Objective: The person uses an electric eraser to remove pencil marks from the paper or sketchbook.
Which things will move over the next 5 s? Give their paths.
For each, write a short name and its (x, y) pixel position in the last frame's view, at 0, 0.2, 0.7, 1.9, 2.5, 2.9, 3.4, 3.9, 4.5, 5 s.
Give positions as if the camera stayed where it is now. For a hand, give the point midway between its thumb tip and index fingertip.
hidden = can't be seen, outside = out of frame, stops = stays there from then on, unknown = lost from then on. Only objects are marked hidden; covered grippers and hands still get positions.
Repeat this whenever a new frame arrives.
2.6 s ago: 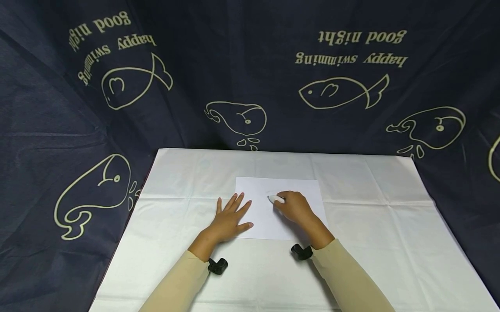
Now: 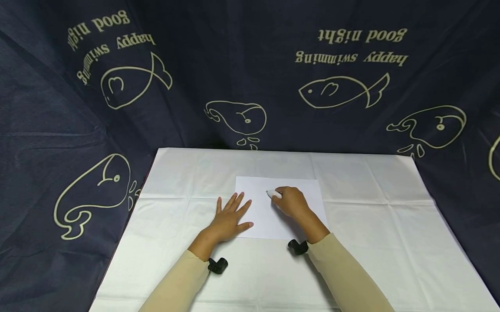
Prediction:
white electric eraser: (276, 195) (276, 195) (276, 195) (278, 195) (278, 194) (281, 194) (285, 192) (298, 196) (307, 201) (308, 204)
white sheet of paper: (278, 206) (278, 206) (278, 206) (278, 206) (278, 206) (278, 208) (270, 207) (262, 207) (255, 207) (255, 207)
right hand: (278, 195) (278, 194) (278, 195) (279, 196) (281, 194) (283, 193) (286, 193) (301, 191) (311, 197) (313, 199)

